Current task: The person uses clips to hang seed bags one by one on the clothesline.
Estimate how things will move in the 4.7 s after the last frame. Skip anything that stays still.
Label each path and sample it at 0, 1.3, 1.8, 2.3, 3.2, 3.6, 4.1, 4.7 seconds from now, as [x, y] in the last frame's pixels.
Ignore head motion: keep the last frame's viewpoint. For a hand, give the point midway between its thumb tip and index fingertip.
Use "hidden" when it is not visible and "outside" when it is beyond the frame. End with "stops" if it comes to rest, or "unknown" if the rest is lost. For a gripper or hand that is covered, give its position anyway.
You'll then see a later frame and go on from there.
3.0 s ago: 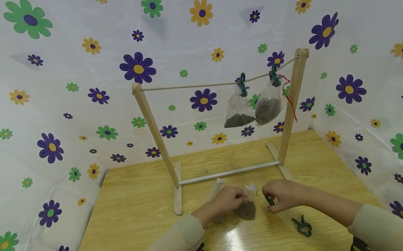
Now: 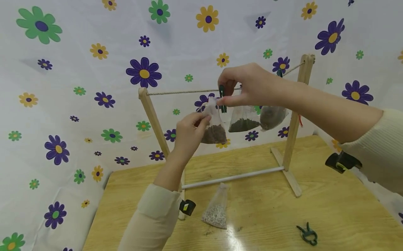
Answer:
green plastic clip: [223, 98] [214, 90] [214, 87] [214, 92] stops
left hand: [204, 119] [204, 105] [205, 106] [205, 116] [204, 150] [206, 162] [212, 179] [210, 190]
right hand: [214, 99] [208, 84] [206, 90] [213, 96] [222, 137] [234, 164] [246, 191] [266, 208]

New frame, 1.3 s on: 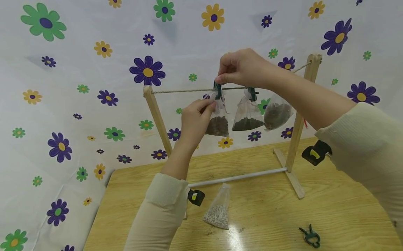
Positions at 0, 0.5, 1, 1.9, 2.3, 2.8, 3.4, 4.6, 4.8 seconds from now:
left hand: [208, 105] [209, 106] [208, 116] [208, 150] [209, 162] [214, 179] [212, 190] [216, 198] [214, 199]
right hand: [212, 84] [211, 89] [218, 96] [227, 137] [238, 164] [250, 192] [269, 209] [289, 220] [287, 219]

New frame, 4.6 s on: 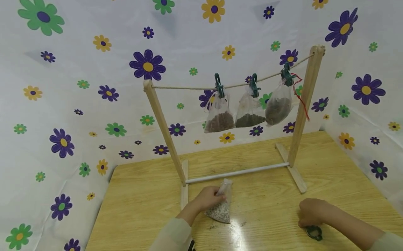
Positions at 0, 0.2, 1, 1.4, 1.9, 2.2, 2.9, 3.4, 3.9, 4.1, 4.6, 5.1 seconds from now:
mesh bag of pale seeds: [221, 206] [221, 207] [219, 209] [217, 209] [212, 198] [205, 185] [197, 167] [195, 147] [195, 132] [194, 129] [192, 123] [193, 122]
green plastic clip: [314, 231] [312, 229] [290, 206] [278, 201] [265, 188] [259, 181] [243, 154] [209, 132] [191, 105] [188, 94] [188, 87] [184, 91]
left hand: [217, 193] [216, 194] [211, 196] [209, 197] [204, 189] [195, 178] [188, 160] [185, 139] [185, 120] [185, 116] [185, 107] [186, 108]
right hand: [291, 215] [288, 214] [276, 206] [266, 198] [254, 185] [249, 177] [233, 151] [203, 133] [186, 104] [185, 91] [186, 78] [182, 82]

